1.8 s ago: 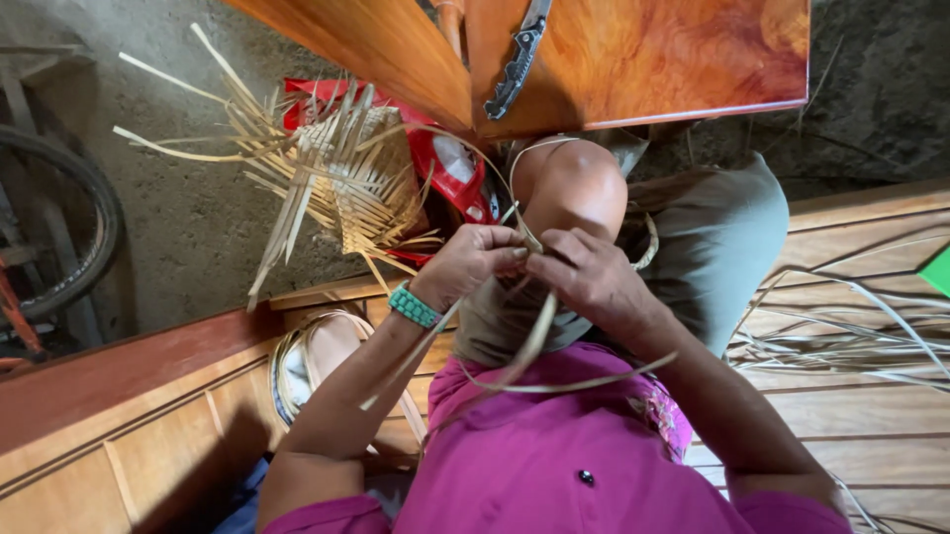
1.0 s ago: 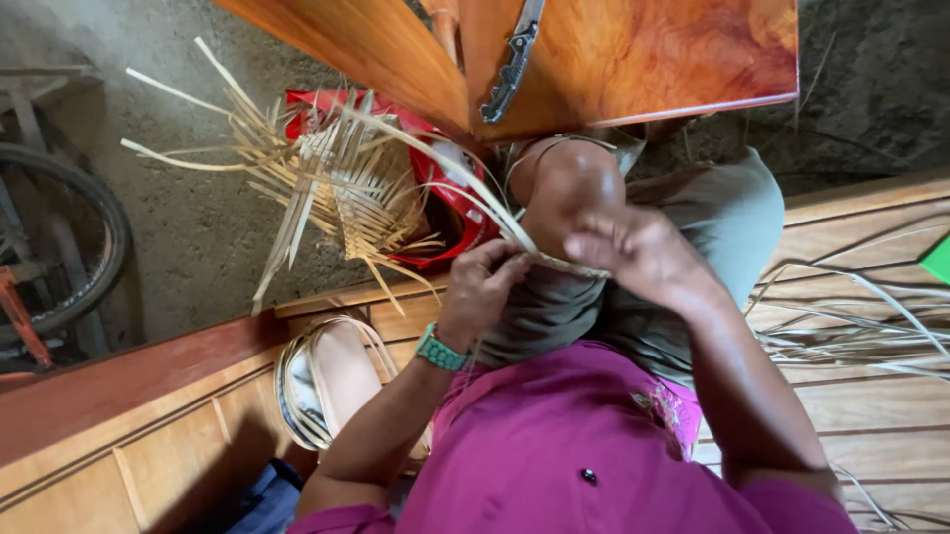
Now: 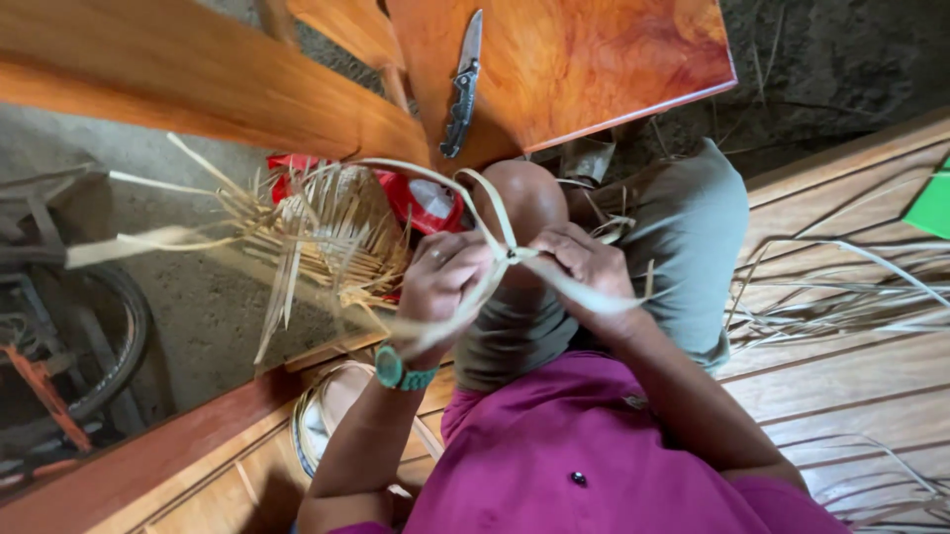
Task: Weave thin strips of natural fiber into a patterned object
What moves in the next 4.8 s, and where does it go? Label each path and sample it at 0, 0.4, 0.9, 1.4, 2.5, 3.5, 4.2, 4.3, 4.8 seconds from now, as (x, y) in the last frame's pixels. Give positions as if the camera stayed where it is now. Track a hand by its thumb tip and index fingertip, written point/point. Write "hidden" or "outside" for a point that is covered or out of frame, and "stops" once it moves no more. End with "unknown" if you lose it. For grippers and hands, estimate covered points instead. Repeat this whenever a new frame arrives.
narrow braid of palm fiber strips: (512, 257) (497, 277) (504, 271) (505, 272) (532, 275) (543, 290) (549, 289) (562, 287) (626, 282)
left hand: (496, 249)/(502, 260) (475, 275)/(483, 270) (496, 288)/(495, 288) (497, 272)/(493, 268) (529, 277)/(528, 269) (526, 290)/(527, 284) (539, 292)/(539, 286) (551, 289)/(551, 284) (591, 290)/(597, 287)
right hand: (530, 260)/(528, 250) (516, 277)/(504, 265) (549, 265)/(539, 263) (596, 257)/(592, 257) (526, 296)/(531, 276) (560, 282)/(544, 269) (557, 288)/(553, 290) (570, 285)/(569, 288) (644, 262)/(641, 259)

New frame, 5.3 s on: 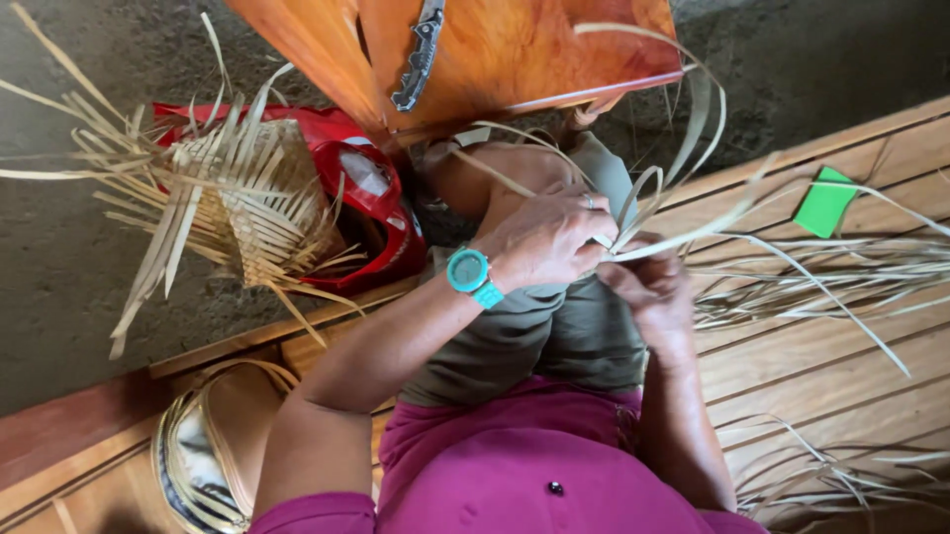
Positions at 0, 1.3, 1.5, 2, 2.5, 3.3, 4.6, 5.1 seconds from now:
narrow braid of palm fiber strips: (612, 254) (582, 244) (577, 246) stops
left hand: (607, 253)/(596, 244) (572, 210)/(602, 207) (569, 246)/(581, 230) (565, 244)/(568, 233) (571, 236)/(560, 242) (562, 243)/(558, 245) (561, 234)/(571, 229) (564, 243)/(567, 233)
right hand: (605, 265)/(622, 254) (573, 261)/(574, 256) (569, 262)/(570, 253) (571, 257)/(567, 258) (573, 253)/(571, 256) (585, 231)/(582, 236) (581, 253)/(577, 242) (578, 253)/(576, 244)

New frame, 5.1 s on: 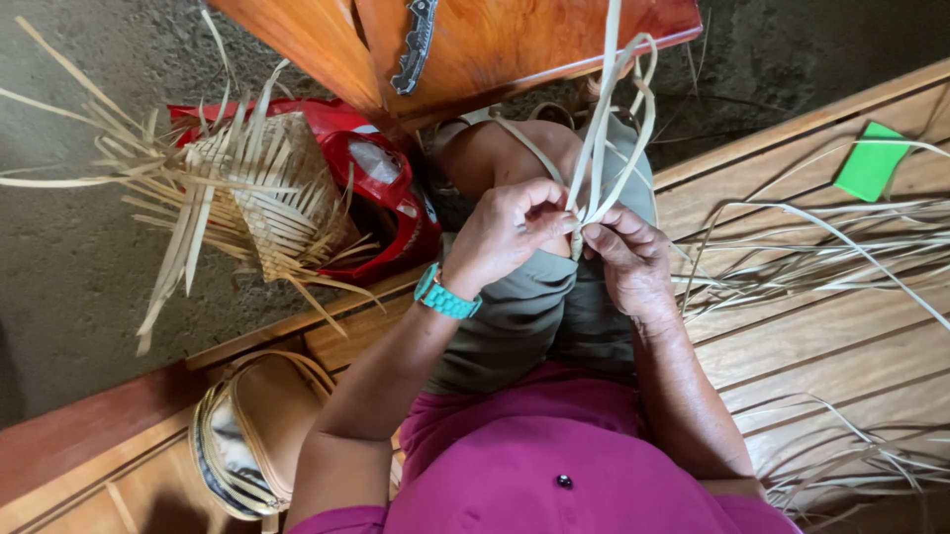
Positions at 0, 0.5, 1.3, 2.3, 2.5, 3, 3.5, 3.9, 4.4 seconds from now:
narrow braid of palm fiber strips: (577, 224) (574, 225) (566, 218) (544, 223) (551, 220) (544, 237) (535, 232) stops
left hand: (566, 222)/(570, 212) (563, 211)/(572, 204) (567, 203)/(568, 195) (534, 219)/(524, 201) (536, 221)/(524, 199) (530, 227)/(520, 214) (525, 225)/(510, 205) (517, 230)/(495, 199) (505, 231)/(484, 202)
right hand: (586, 231)/(583, 222) (580, 233)/(580, 223) (577, 223)/(569, 224) (533, 240)/(555, 219) (540, 231)/(557, 224) (549, 234)/(552, 216) (548, 239)/(555, 229) (552, 226)/(545, 222) (531, 229)/(533, 220)

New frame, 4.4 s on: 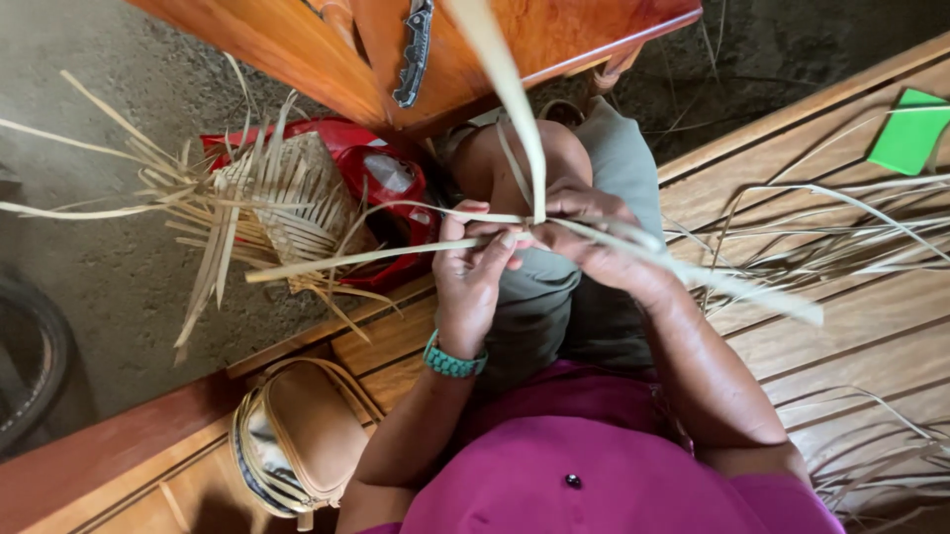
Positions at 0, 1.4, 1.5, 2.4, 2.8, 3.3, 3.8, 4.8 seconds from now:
narrow braid of palm fiber strips: (534, 230) (528, 244) (527, 244) (525, 253) (522, 257) stops
left hand: (509, 235)/(488, 208) (518, 249)/(511, 244) (519, 249)/(512, 243) (519, 253)/(510, 249) (517, 263)/(511, 267) (513, 261)/(508, 253) (515, 258)/(512, 257) (527, 254)/(513, 249)
right hand: (534, 232)/(535, 223) (531, 236)/(525, 240) (529, 228)/(521, 243) (566, 292)/(545, 286) (530, 247)/(522, 250) (539, 254)/(520, 236) (536, 260)/(520, 246) (526, 246)/(524, 248)

